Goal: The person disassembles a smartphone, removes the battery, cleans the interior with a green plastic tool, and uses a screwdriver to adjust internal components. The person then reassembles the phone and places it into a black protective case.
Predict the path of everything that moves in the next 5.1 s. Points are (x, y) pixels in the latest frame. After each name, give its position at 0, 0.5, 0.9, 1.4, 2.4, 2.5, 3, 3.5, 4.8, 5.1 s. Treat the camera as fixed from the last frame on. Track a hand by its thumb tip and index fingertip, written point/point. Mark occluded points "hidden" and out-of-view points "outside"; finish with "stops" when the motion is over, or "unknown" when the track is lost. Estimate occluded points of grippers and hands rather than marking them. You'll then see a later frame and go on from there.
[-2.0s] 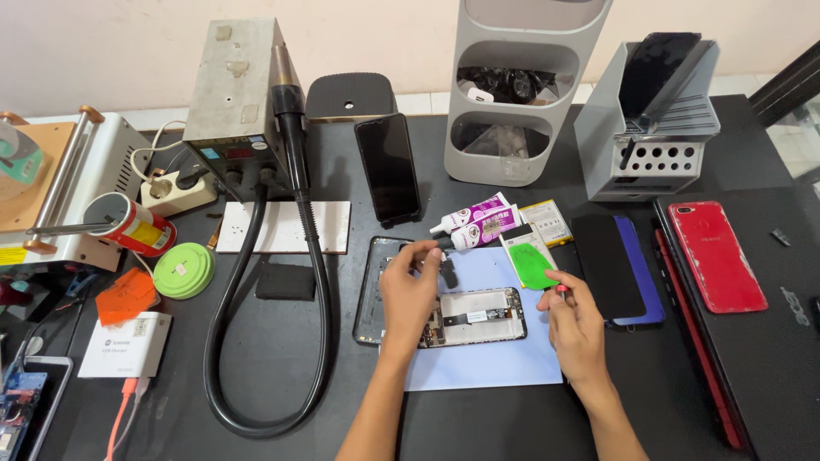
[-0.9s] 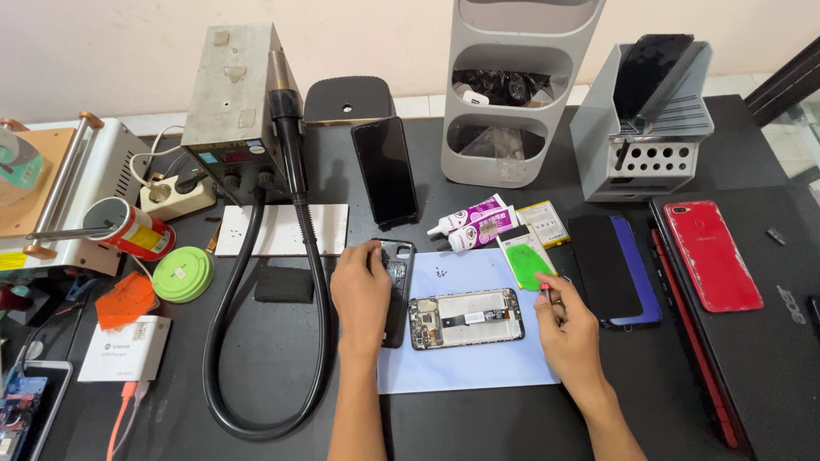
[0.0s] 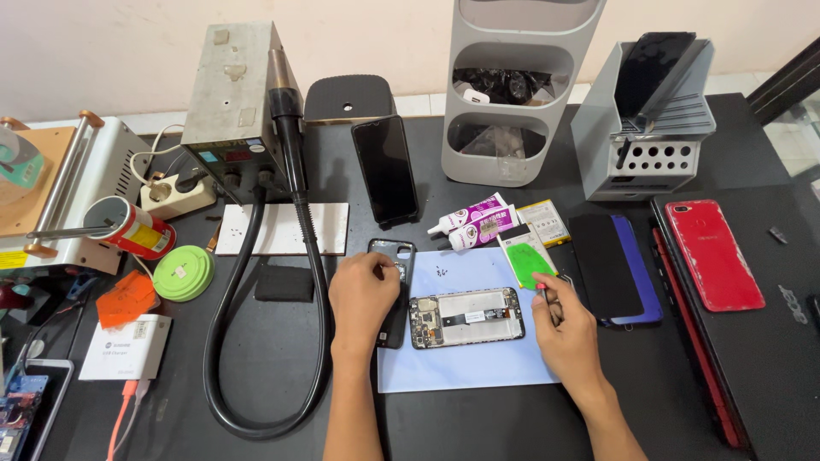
opened smartphone (screen and frame): (466, 318) (466, 318) (468, 317) (469, 317) (469, 316) (469, 316) (475, 315) (491, 310) (461, 288) (378, 263)
left hand: (386, 266)/(387, 268) (389, 271)/(390, 266) (497, 338)/(481, 284) (499, 352)/(488, 292) (497, 344)/(489, 286) (497, 345)/(489, 286) (502, 346)/(494, 286) (514, 337)/(501, 277) (423, 253)/(475, 249) (332, 245)/(378, 219)
right hand: (536, 300)/(535, 277) (540, 298)/(542, 275) (539, 297)/(546, 269) (528, 303)/(530, 278) (545, 296)/(551, 274) (546, 296)/(553, 274) (546, 295)/(554, 276) (546, 294)/(548, 281) (555, 272)/(542, 270) (576, 265)/(568, 262)

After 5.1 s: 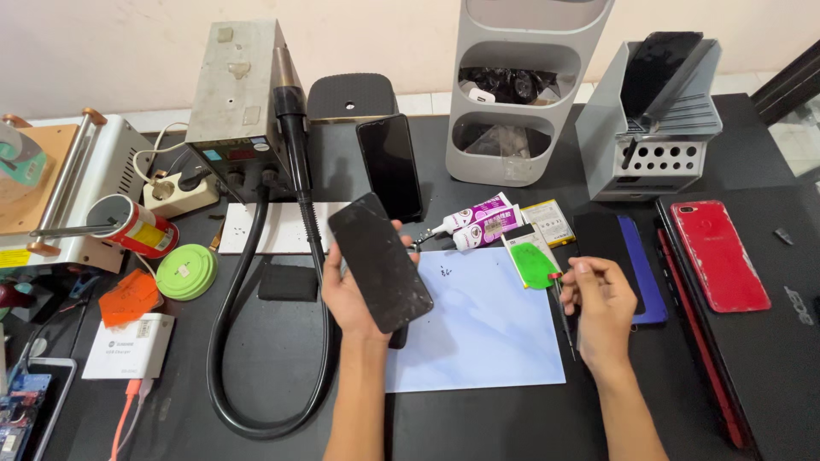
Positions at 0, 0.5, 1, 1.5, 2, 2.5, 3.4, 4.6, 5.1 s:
opened smartphone (screen and frame): (381, 262) (420, 270) (447, 279) (445, 277) (444, 278) (441, 277) (438, 277) (469, 300) (465, 297)
green plastic pry card: (533, 265) (533, 265) (536, 261) (545, 242) (564, 232) (552, 233) (545, 222) stops
thin black film sheet: (607, 254) (607, 254) (615, 257) (608, 248) (607, 250) (601, 251) (609, 263) (597, 243) (590, 214)
white phone battery with black top: (527, 250) (527, 250) (527, 250) (528, 255) (545, 240) (534, 243) (529, 234) stops
left hand: (335, 245)/(382, 219) (379, 245)/(431, 231) (409, 246)/(459, 239) (407, 244)/(458, 240) (407, 245)/(457, 239) (403, 245)/(454, 239) (401, 245)/(452, 239) (429, 256)/(490, 264) (424, 255)/(487, 261)
right hand: (580, 265)/(571, 262) (552, 272)/(559, 258) (521, 280)/(550, 240) (527, 256)/(551, 243) (542, 237)/(561, 231) (539, 236)/(563, 224) (596, 291)/(644, 252) (519, 264)/(518, 264) (521, 249)/(519, 247)

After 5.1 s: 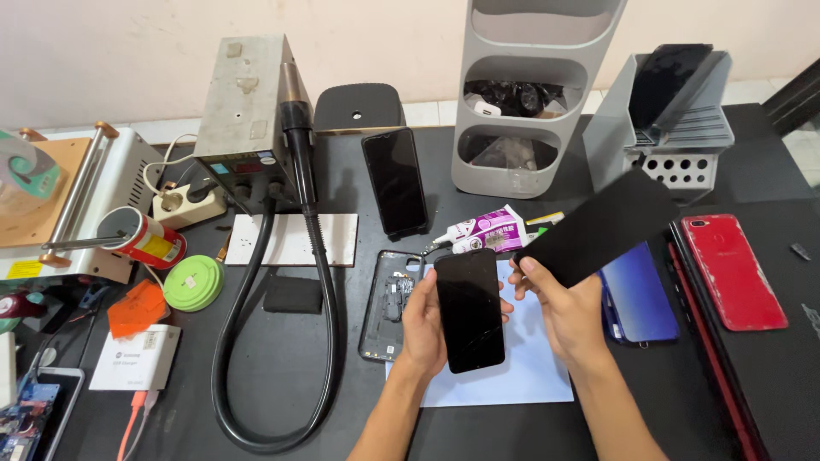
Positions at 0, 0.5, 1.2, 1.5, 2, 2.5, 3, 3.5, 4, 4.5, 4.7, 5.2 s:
opened smartphone (screen and frame): (470, 310) (480, 316) (482, 316) (483, 317) (482, 318) (481, 320) (480, 323) (477, 319) (476, 317) (473, 317) (468, 308) (443, 275)
thin black film sheet: (597, 230) (612, 251) (616, 253) (606, 282) (598, 299) (605, 256) (591, 251) (582, 248) (585, 250) (576, 258) (595, 250) (540, 249)
left hand: (430, 267)/(493, 273) (446, 276)/(504, 270) (450, 280)/(507, 276) (456, 285)/(498, 274) (456, 293)/(495, 275) (452, 287)/(491, 272) (450, 286)/(489, 274) (446, 281)/(482, 266) (445, 277)/(496, 275) (441, 276)/(479, 267) (422, 269)/(479, 266) (378, 262)/(436, 238)
right hand: (528, 262)/(525, 260) (527, 273)/(530, 268) (529, 276)/(537, 274) (525, 275)/(534, 269) (515, 279)/(525, 271) (519, 276)/(523, 272) (514, 278)/(518, 278) (510, 278)/(512, 280) (509, 277)/(511, 281) (502, 282)/(505, 292) (521, 275)/(525, 274) (502, 289)/(496, 276)

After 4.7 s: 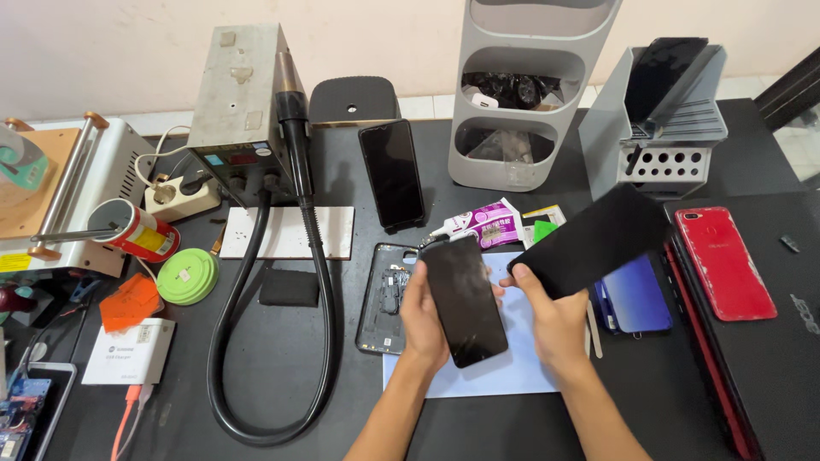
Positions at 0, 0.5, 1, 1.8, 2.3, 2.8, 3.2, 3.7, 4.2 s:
opened smartphone (screen and frame): (464, 301) (439, 268) (497, 316) (479, 304) (455, 287) (449, 300) (436, 309) (431, 301) (433, 302)
thin black film sheet: (591, 242) (536, 242) (604, 231) (607, 223) (616, 229) (611, 258) stops
left hand: (419, 262)/(475, 259) (374, 255)/(432, 231) (468, 274)/(498, 274) (453, 272)/(506, 274) (416, 262)/(444, 251) (419, 256)/(439, 242) (418, 265)/(450, 239) (395, 260)/(433, 231) (403, 261)/(434, 230)
right hand: (516, 267)/(520, 266) (498, 281)/(492, 269) (542, 263)/(540, 252) (542, 261)/(545, 266) (606, 269)/(610, 285) (641, 297)/(663, 303) (495, 348)/(500, 317) (459, 340)/(458, 311) (468, 358)/(471, 347)

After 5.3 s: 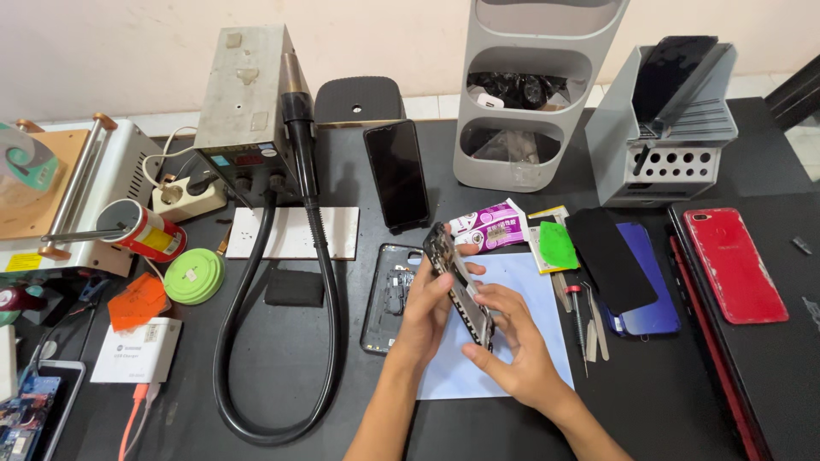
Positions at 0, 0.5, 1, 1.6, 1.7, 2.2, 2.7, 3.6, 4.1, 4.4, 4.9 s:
opened smartphone (screen and frame): (459, 289) (453, 293) (462, 301) (469, 310) (469, 310) (469, 309) (467, 310) (467, 306) (421, 284) (416, 280) (428, 285)
phone motherboard: (439, 251) (453, 250) (465, 256) (483, 268) (483, 268) (478, 263) (482, 268) (485, 251) (522, 245) (496, 267) (499, 274)
left hand: (447, 276)/(451, 230) (432, 270)/(485, 257) (428, 256)/(489, 263) (454, 266)/(502, 289) (453, 265)/(499, 292) (451, 264)/(495, 284) (455, 266)/(497, 292) (446, 261)/(496, 288) (376, 243)/(440, 240) (370, 246)/(433, 238) (385, 245)/(446, 236)
right hand: (468, 351)/(479, 297) (470, 351)/(486, 297) (478, 278)/(494, 245) (475, 285)/(496, 249) (474, 285)/(495, 250) (485, 274)/(492, 250) (475, 284)/(491, 247) (500, 270)/(504, 254) (529, 258)/(530, 243) (503, 278)/(501, 269) (504, 290)/(503, 277)

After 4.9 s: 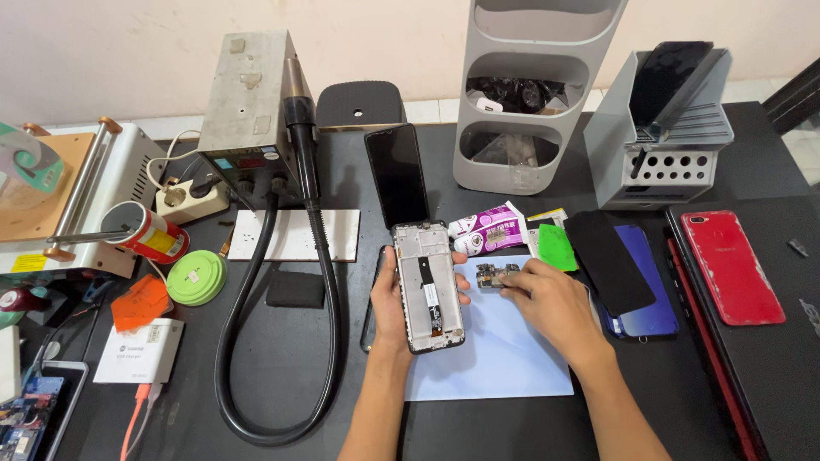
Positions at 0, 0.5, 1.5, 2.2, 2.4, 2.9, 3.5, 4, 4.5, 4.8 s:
opened smartphone (screen and frame): (428, 287) (428, 287) (430, 286) (434, 288) (441, 291) (468, 311) (462, 310) (461, 312) (451, 302) (453, 303)
left hand: (386, 247)/(446, 238) (385, 248)/(445, 241) (388, 247)/(448, 242) (391, 247)/(452, 244) (401, 248)/(462, 251) (440, 264)/(501, 273) (439, 268)/(493, 272) (429, 262)/(493, 268) (413, 259)/(474, 257) (417, 259)/(481, 269)
right hand: (504, 293)/(503, 280) (504, 294)/(503, 282) (506, 297)/(506, 278) (512, 297)/(512, 272) (512, 289)/(511, 265) (513, 278)/(511, 269) (586, 246)/(586, 239) (594, 338)/(605, 328) (564, 307)/(576, 298) (574, 303)/(581, 303)

